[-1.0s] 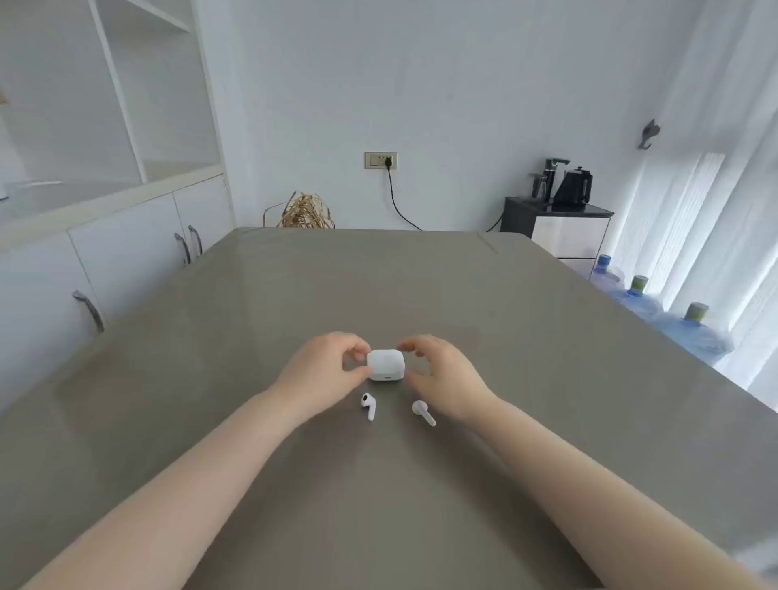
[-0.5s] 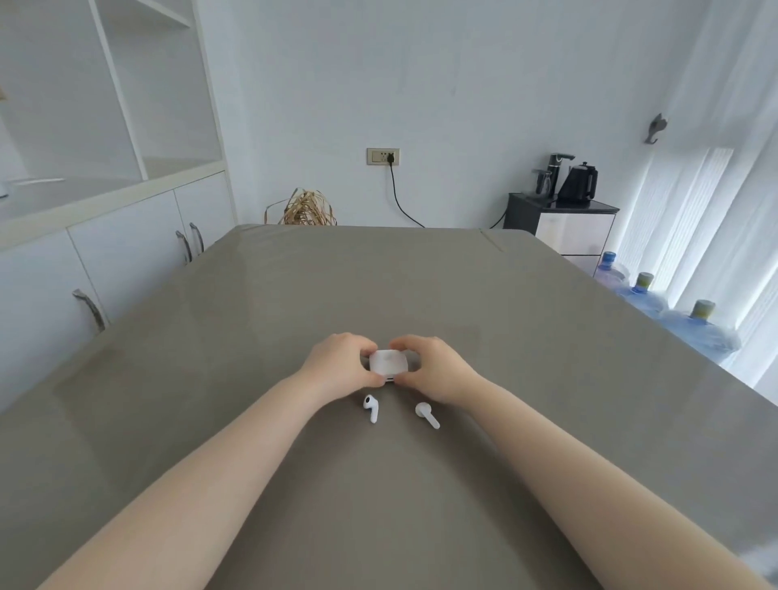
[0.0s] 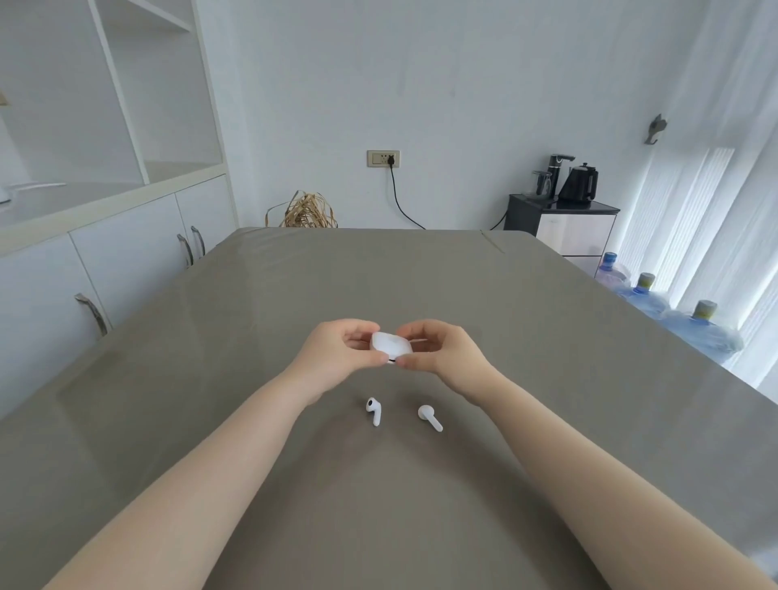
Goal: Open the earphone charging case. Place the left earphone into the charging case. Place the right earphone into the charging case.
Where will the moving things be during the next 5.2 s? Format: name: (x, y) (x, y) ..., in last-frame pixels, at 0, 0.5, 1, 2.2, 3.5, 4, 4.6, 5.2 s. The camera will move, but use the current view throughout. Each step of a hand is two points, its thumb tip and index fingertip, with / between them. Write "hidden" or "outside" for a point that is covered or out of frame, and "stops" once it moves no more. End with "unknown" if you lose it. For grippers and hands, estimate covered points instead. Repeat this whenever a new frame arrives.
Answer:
white earphone charging case: (391, 347) (395, 357) (389, 366) stops
white wireless earbud: (374, 410) (374, 410) (374, 410) (380, 360) (382, 363) hidden hidden hidden
white wireless earbud: (429, 417) (429, 417) (429, 417) (429, 417) (429, 417) (429, 417) (424, 410) (401, 359)
left hand: (387, 357)/(382, 328) (390, 373)/(375, 327) (382, 378)/(379, 358) (381, 357)/(388, 355) (373, 365)/(375, 364) (397, 373)/(403, 372) (426, 400)/(426, 395) (395, 364)/(404, 354)
right hand: (396, 361)/(396, 341) (406, 318)/(403, 339) (397, 332)/(406, 355) (383, 361)/(380, 361) (391, 364)/(385, 361) (409, 366)/(400, 364) (425, 403)/(420, 399) (409, 363)/(406, 366)

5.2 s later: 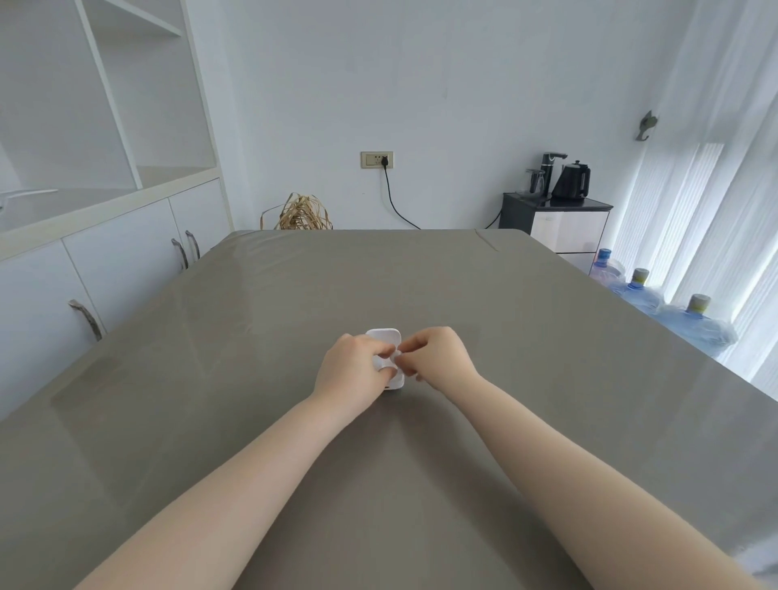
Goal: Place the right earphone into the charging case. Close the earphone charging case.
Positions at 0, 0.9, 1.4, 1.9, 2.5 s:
left hand: (389, 362)/(398, 353) (395, 367)/(394, 378) (388, 368)/(386, 380) (376, 382)/(358, 339) (381, 383)/(376, 340)
right hand: (404, 362)/(401, 364) (398, 362)/(398, 361) (394, 366)/(392, 367) (406, 366)/(402, 344) (391, 381)/(390, 337)

